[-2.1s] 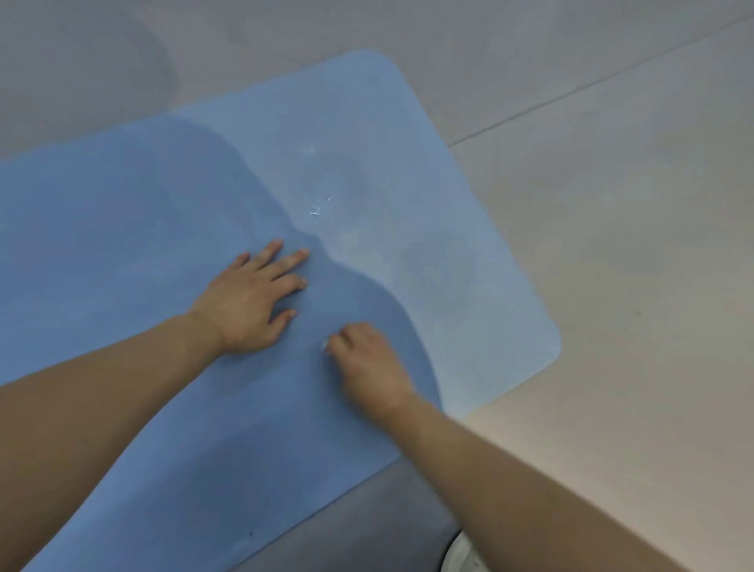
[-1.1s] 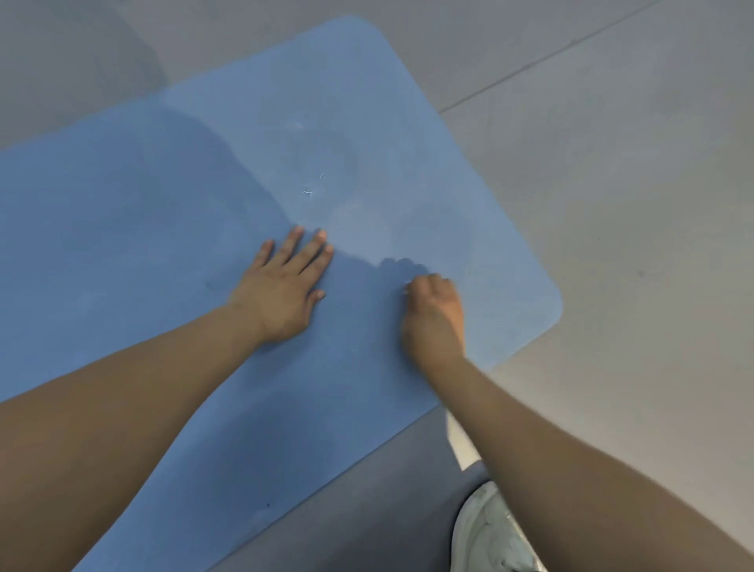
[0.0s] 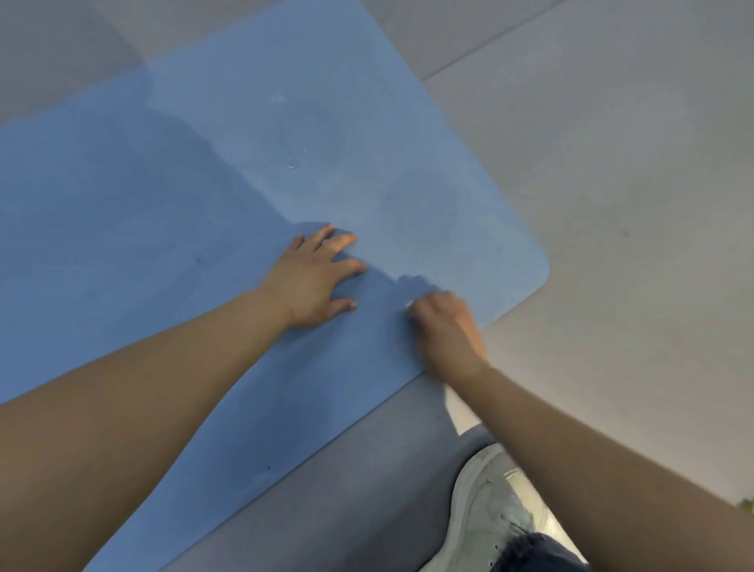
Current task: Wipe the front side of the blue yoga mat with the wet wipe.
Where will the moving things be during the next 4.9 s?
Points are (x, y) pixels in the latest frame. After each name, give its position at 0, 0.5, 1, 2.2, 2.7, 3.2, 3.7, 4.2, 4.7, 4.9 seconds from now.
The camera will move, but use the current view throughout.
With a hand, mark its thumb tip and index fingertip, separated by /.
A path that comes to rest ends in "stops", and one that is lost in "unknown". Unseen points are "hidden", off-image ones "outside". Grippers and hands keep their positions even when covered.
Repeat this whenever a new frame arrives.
white wet wipe: (409, 305) (317, 384) (352, 378) (455, 295) (477, 258) (490, 232) (500, 217) (488, 207) (472, 190) (469, 191)
left hand: (356, 302)/(364, 263) (360, 296)/(353, 273) (398, 299)/(402, 255) (432, 277)/(434, 247) (438, 280)/(431, 253) (442, 260)/(426, 212) (448, 259)/(434, 201) (427, 202)/(437, 173) (421, 203)/(391, 133) (410, 204)/(388, 136)
right hand: (429, 323)/(421, 318) (341, 402)/(330, 394) (371, 395)/(363, 391) (475, 311)/(466, 305) (484, 275)/(481, 274) (496, 250)/(496, 245) (511, 239)/(512, 228) (497, 232)/(499, 219) (483, 202)/(481, 199) (483, 198)/(478, 197)

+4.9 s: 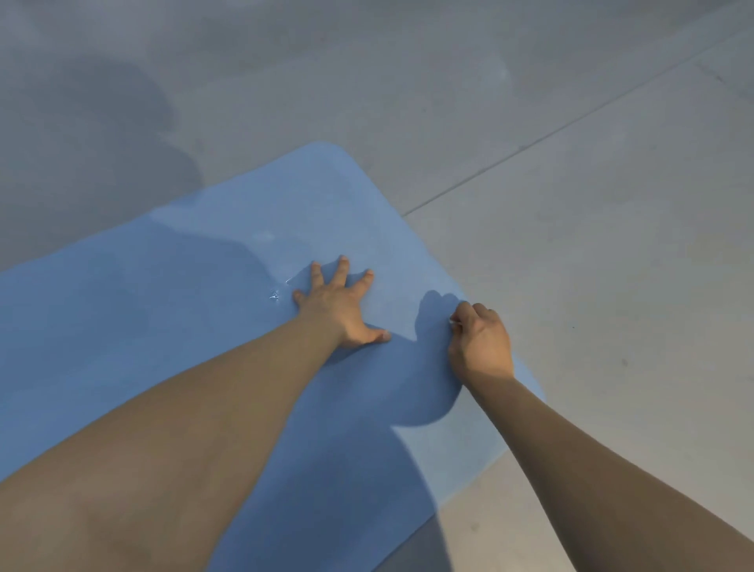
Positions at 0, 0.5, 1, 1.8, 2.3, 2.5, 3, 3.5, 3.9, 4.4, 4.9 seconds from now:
white wet wipe: (451, 321) (452, 324) (394, 346) (443, 299) (443, 300) (444, 299) (337, 265) (218, 319) (306, 255) (351, 255) (290, 307)
left hand: (390, 337)/(369, 269) (390, 337)/(370, 269) (385, 336)/(370, 270) (361, 335)/(357, 272) (255, 359)/(203, 275) (234, 365)/(197, 275) (229, 370)/(194, 281) stops
right hand: (466, 328)/(461, 327) (464, 322)/(461, 323) (404, 358)/(404, 358) (454, 304)/(454, 305) (454, 305)/(451, 305) (453, 305)/(452, 304) (338, 263)/(344, 259) (230, 332)/(226, 326) (321, 267)/(318, 266) (363, 252)/(367, 258) (307, 315)/(305, 316)

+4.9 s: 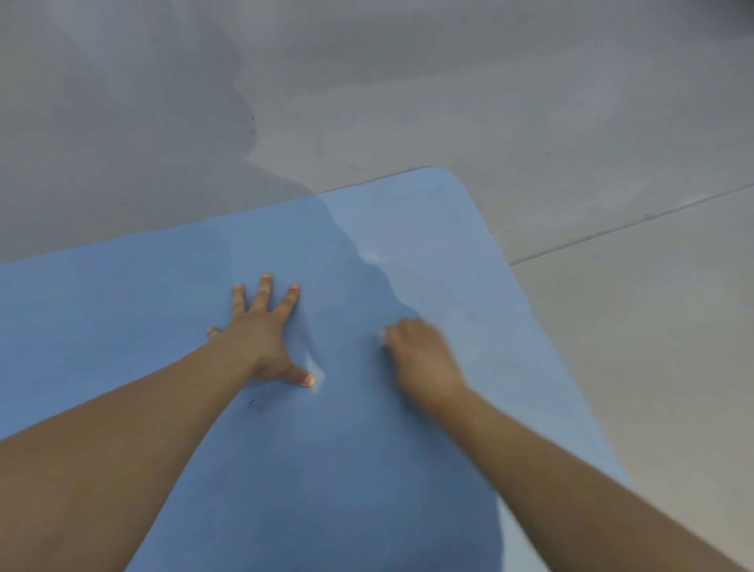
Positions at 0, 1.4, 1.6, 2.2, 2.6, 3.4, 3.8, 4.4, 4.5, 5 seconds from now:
white wet wipe: (385, 337) (458, 367) (422, 382) (499, 391) (540, 407) (592, 441) (545, 413) (295, 366) (286, 371) (240, 271)
left hand: (316, 387)/(296, 284) (310, 438)/(304, 354) (318, 436)/(312, 350) (390, 422)/(363, 358) (424, 428)/(411, 355) (425, 427)/(443, 361) (351, 431)/(355, 361) (223, 387)/(201, 335) (213, 372)/(184, 320) (194, 293)/(178, 262)
right hand: (402, 351)/(396, 349) (468, 379)/(470, 373) (433, 396)/(429, 394) (508, 405)/(504, 408) (551, 427)/(546, 419) (610, 469)/(601, 457) (562, 414)/(557, 410) (291, 356)/(308, 361) (287, 366)/(300, 369) (246, 273)/(253, 278)

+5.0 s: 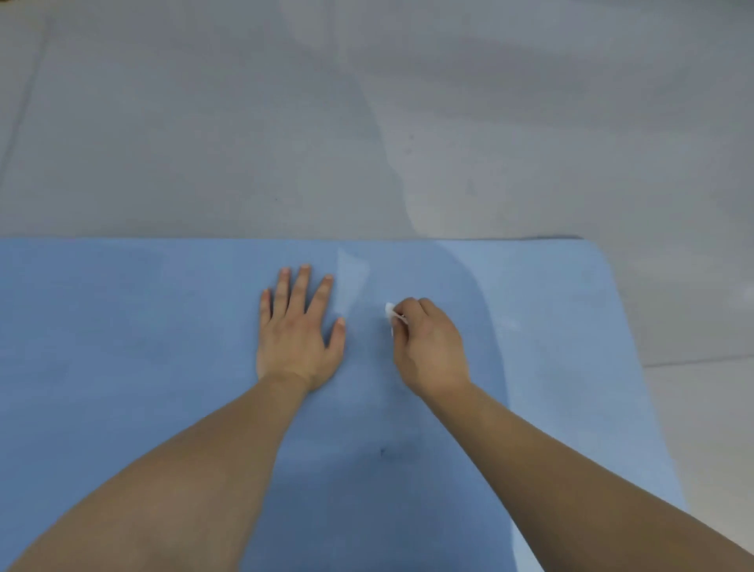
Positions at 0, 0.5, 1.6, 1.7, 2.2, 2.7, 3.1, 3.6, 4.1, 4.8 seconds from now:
white wet wipe: (392, 313) (353, 287) (493, 255) (490, 251) (526, 261) (539, 265) (468, 261) (550, 255) (608, 255) (589, 269)
left hand: (338, 318)/(322, 277) (335, 319)/(311, 274) (338, 319)/(326, 277) (343, 321)/(330, 278) (368, 331)/(335, 277) (475, 355)/(443, 266) (476, 357)/(448, 261) (480, 357)/(451, 259) stops
right hand: (400, 317)/(403, 322) (365, 307)/(359, 292) (504, 271)/(499, 261) (503, 270)/(498, 260) (537, 272)/(532, 268) (557, 275)/(544, 267) (475, 280)/(468, 270) (558, 271)/(550, 264) (620, 266)/(617, 257) (606, 287)/(596, 273)

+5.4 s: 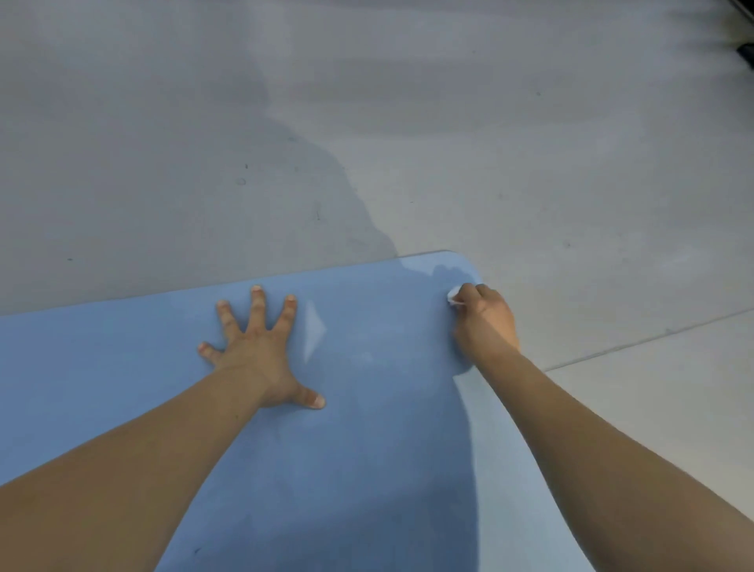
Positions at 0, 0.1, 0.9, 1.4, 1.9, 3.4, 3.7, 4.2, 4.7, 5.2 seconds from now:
white wet wipe: (455, 296) (446, 297) (321, 366) (460, 355) (478, 374) (496, 461) (410, 487) (412, 527) (542, 531) (570, 570)
left hand: (329, 406)/(292, 294) (329, 406)/(292, 294) (326, 399)/(292, 321) (304, 471)/(287, 360) (309, 468)/(311, 393) (329, 543)/(307, 400) (329, 536)/(384, 470) outside/(375, 465) outside/(433, 489) outside/(421, 489)
right hand: (468, 313)/(460, 303) (456, 315)/(447, 303) (334, 389)/(328, 375) (465, 368)/(462, 360) (485, 394)/(479, 386) (500, 483)/(491, 470) (424, 520)/(412, 502) (424, 565)/(413, 539) (547, 561)/(537, 541) outside

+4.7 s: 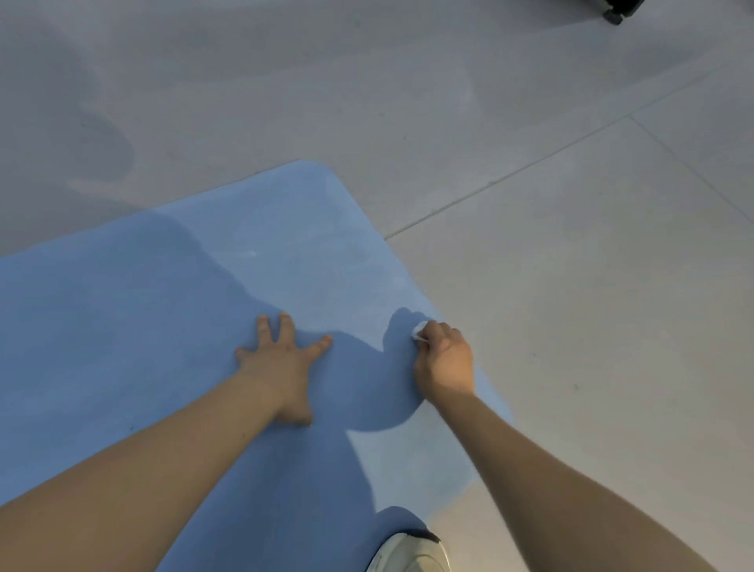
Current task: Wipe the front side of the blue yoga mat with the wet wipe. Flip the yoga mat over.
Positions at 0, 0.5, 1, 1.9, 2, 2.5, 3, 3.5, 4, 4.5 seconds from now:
white wet wipe: (419, 331) (446, 351) (357, 413) (491, 394) (472, 408) (501, 414) (445, 377) (224, 249) hidden hidden
left hand: (316, 415)/(330, 330) (335, 425)/(323, 336) (338, 425)/(352, 334) (378, 397)/(410, 354) (393, 405)/(411, 355) (414, 428)/(407, 360) (409, 375)/(404, 334) (200, 237)/(233, 227) unknown
right hand: (426, 348)/(419, 341) (461, 363)/(449, 353) (370, 440)/(358, 431) (503, 415)/(493, 402) (479, 430)/(471, 417) (508, 440)/(501, 422) (459, 378)/(455, 374) (256, 285)/(248, 271) unknown

